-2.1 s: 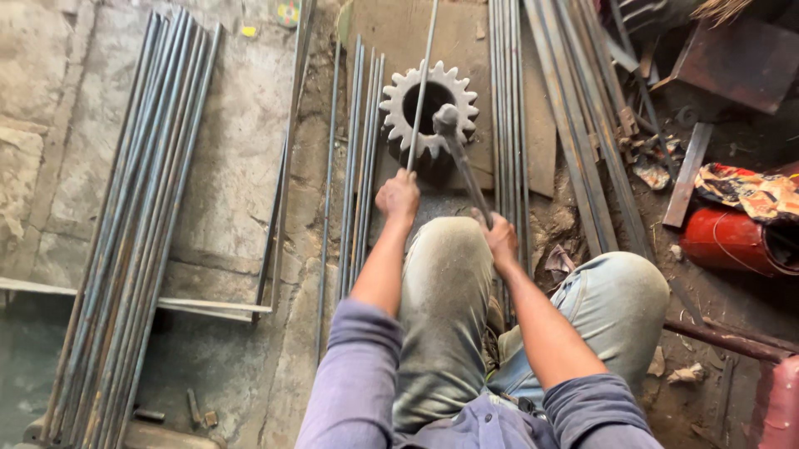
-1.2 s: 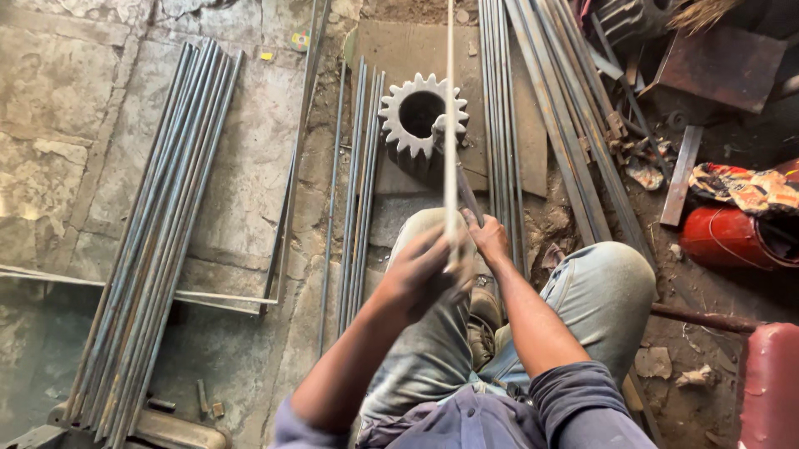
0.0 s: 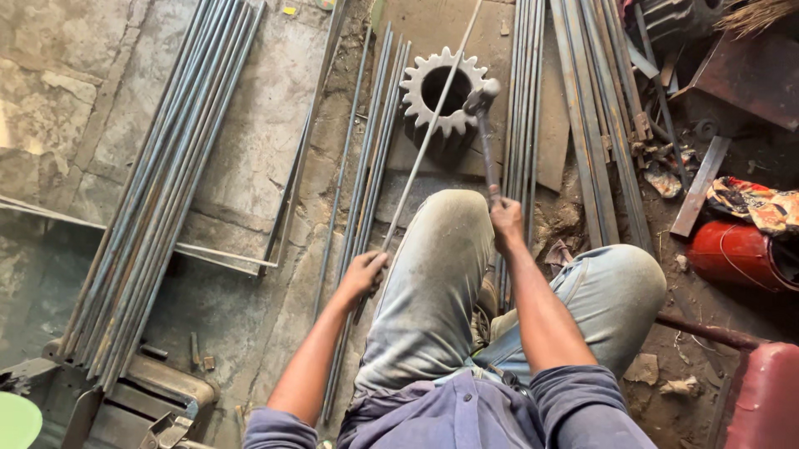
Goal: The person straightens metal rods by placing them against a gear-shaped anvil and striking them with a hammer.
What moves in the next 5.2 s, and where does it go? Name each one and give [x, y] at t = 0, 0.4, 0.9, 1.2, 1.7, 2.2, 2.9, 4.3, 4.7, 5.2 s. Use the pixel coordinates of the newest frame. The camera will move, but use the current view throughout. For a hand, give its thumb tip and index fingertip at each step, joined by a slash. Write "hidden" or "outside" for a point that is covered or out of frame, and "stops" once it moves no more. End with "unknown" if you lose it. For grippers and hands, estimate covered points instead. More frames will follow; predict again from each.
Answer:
ball-peen hammer: [487, 147] [510, 97] [497, 149] [485, 155] [484, 148] [488, 144] [487, 134] [474, 159] [477, 156] [481, 142]
thin round steel rod: [431, 131] [428, 174] [427, 155] [453, 121] [539, 96] [551, 93] [433, 115] [373, 177] [368, 212] hidden
left hand: [385, 256]/[386, 269] [365, 323]/[368, 331] [366, 299]/[368, 309] [425, 210]/[439, 228] [559, 163]/[585, 180] [570, 165]/[601, 174] [386, 228]/[386, 240] [343, 320]/[335, 324] [334, 369]/[322, 373] [235, 294]/[215, 292]
right hand: [493, 186]/[487, 211] [510, 162]/[510, 182] [489, 203]/[502, 206] [492, 215]/[499, 211] [513, 214]/[512, 207] [510, 216]/[511, 209] [483, 199]/[488, 201] [479, 214]/[491, 215] [478, 209]/[492, 214] [493, 198]/[495, 200]

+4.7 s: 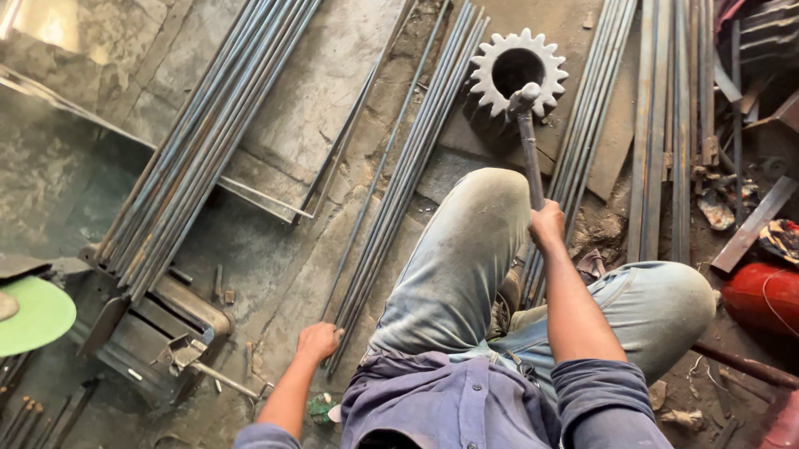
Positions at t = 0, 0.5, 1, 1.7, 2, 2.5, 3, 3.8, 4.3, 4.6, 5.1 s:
ball-peen hammer: [529, 147] [535, 135] [537, 138] [542, 142] [530, 145] [525, 153] [518, 155] [513, 144] [522, 151] [541, 130] [552, 96]
thin round steel rod: hidden hidden [226, 159] [298, 139] [328, 123] [385, 110] [514, 79] [646, 33] [529, 72] [476, 95] [504, 90]
left hand: [345, 330]/[332, 332] [263, 240]/[246, 234] [251, 242]/[200, 215] [258, 263]/[234, 252] [276, 274]/[267, 277] [330, 280]/[327, 286] [467, 206]/[469, 203] [662, 78]/[708, 113] [485, 155]/[500, 165] [425, 195]/[425, 207] [472, 151]/[466, 157]
right hand: [519, 201]/[531, 209] [536, 193]/[537, 196] [535, 193]/[535, 184] [547, 201]/[545, 207] [526, 204]/[536, 209] [520, 211]/[531, 212] [511, 208]/[522, 214] [512, 205]/[521, 198] [512, 211]/[515, 213] [526, 194]/[529, 199] [548, 149]/[538, 159]

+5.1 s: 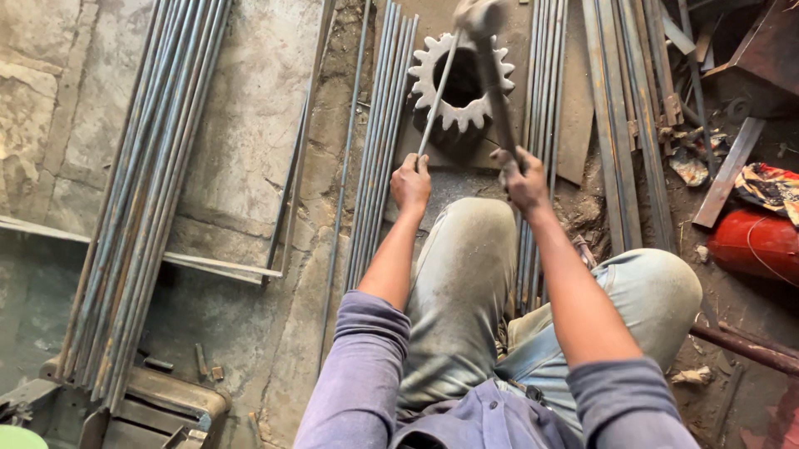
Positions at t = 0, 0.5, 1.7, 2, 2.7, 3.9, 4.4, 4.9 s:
ball-peen hammer: [496, 90] [504, 70] [479, 136] [476, 136] [542, 78] [474, 111] [502, 124] [507, 73]
thin round steel rod: [443, 81] [423, 127] [573, 123] [530, 111] [419, 131] [553, 99] [442, 105] [403, 148]
left hand: [424, 155]/[419, 161] [392, 246]/[387, 245] [576, 163]/[602, 191] [528, 169]/[562, 187] [400, 219]/[405, 228] [547, 105]/[570, 134] [429, 169]/[432, 181] [367, 251]/[367, 254]
right hand: [502, 150]/[494, 159] [512, 132]/[499, 147] [489, 196]/[491, 198] [489, 200]/[486, 201] [529, 146]/[512, 151] [494, 199]/[499, 203] [513, 180]/[509, 205] [509, 143]/[499, 156]

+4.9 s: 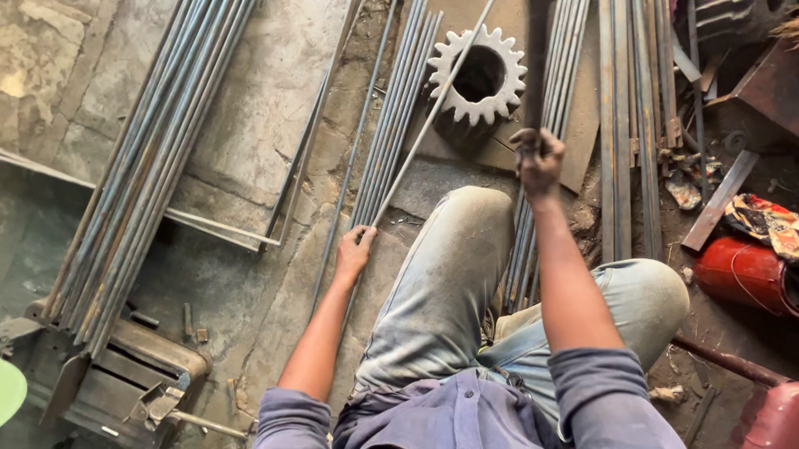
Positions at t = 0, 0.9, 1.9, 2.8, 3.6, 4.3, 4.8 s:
ball-peen hammer: [536, 69] [524, 51] [531, 125] [526, 127] [520, 89] [514, 88] [553, 92]
thin round steel rod: [422, 135] [382, 195] [434, 111] outside [618, 80] [583, 77] [455, 113]
left hand: [373, 230]/[372, 234] [326, 308]/[322, 304] [364, 283]/[357, 287] [412, 0]/outside [604, 121]/[632, 104] [564, 95]/[589, 129] [385, 228]/[385, 238]
right hand: [528, 136]/[516, 150] [524, 116]/[514, 140] [520, 184]/[538, 178] [516, 189]/[533, 184] [512, 179]/[526, 171] [508, 182]/[518, 178] [530, 159]/[536, 169]

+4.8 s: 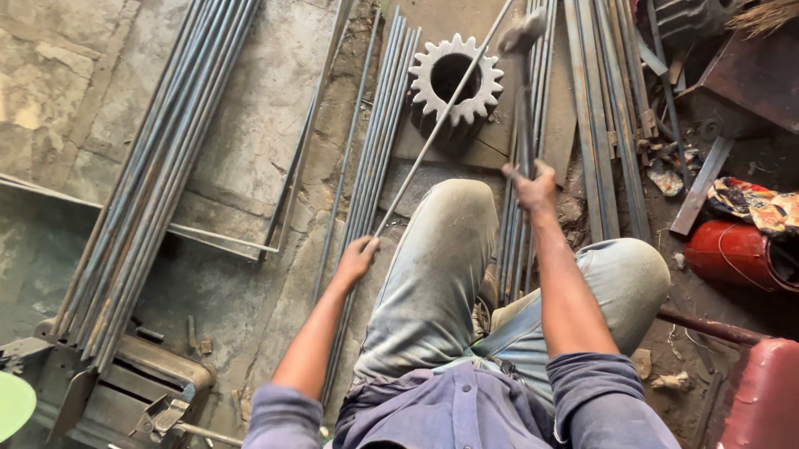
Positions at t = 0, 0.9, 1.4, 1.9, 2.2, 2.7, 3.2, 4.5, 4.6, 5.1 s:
ball-peen hammer: [524, 100] [538, 69] [492, 135] [490, 131] [488, 125] [488, 127] [527, 80] [489, 134] [488, 134] [477, 131]
thin round steel rod: [437, 127] [407, 181] [405, 157] [469, 99] [554, 82] [557, 76] [429, 123] [418, 138] [420, 135] [530, 74]
left hand: [378, 240]/[378, 249] [330, 333]/[331, 336] [333, 310]/[331, 310] [438, 198]/[447, 213] [549, 128]/[577, 145] [546, 124]/[579, 138] [388, 224]/[389, 239] [373, 267]/[375, 278] [377, 261]/[380, 273] [536, 120]/[563, 142]
right hand: [509, 163]/[516, 173] [528, 122]/[516, 136] [491, 191]/[504, 186] [492, 193]/[508, 187] [492, 189]/[505, 186] [492, 183]/[502, 188] [526, 143]/[513, 159] [498, 167]/[505, 183] [496, 169]/[505, 185] [513, 182]/[528, 186]

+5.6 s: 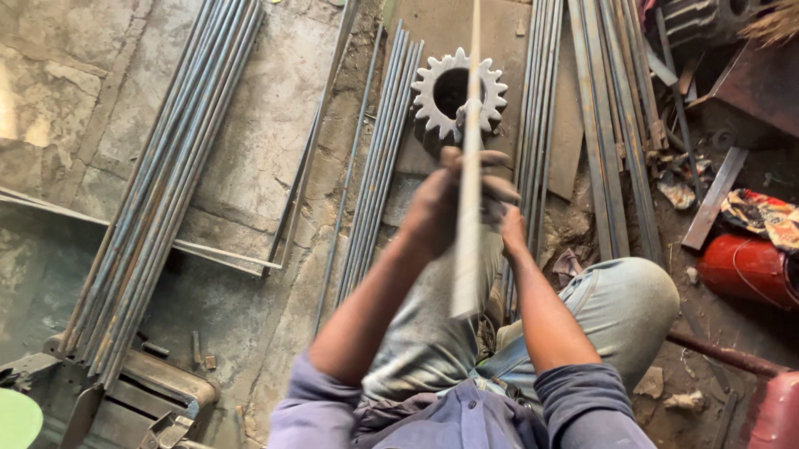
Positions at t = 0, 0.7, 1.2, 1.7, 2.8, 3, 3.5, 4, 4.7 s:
ball-peen hammer: [466, 130] [551, 70] [494, 116] [492, 158] [490, 148] [491, 148] [490, 150] [492, 147] [493, 154]
thin round steel rod: [473, 118] [402, 175] [391, 201] [427, 134] [545, 153] [547, 152] [553, 159] [560, 151] [607, 98]
left hand: [451, 158]/[496, 169] [344, 333]/[347, 341] [333, 358]/[335, 360] [377, 272]/[379, 280] [527, 305]/[548, 236] [526, 305]/[545, 234] [533, 307]/[555, 239] [541, 302]/[565, 236] [620, 191]/[637, 237]
right hand: [496, 188]/[487, 205] [539, 135]/[521, 146] [482, 168]/[497, 172] [499, 190]/[509, 200] [498, 203]/[501, 199] [497, 205]/[503, 199] [498, 201]/[504, 196] [499, 199]/[503, 198] [499, 204]/[518, 191]

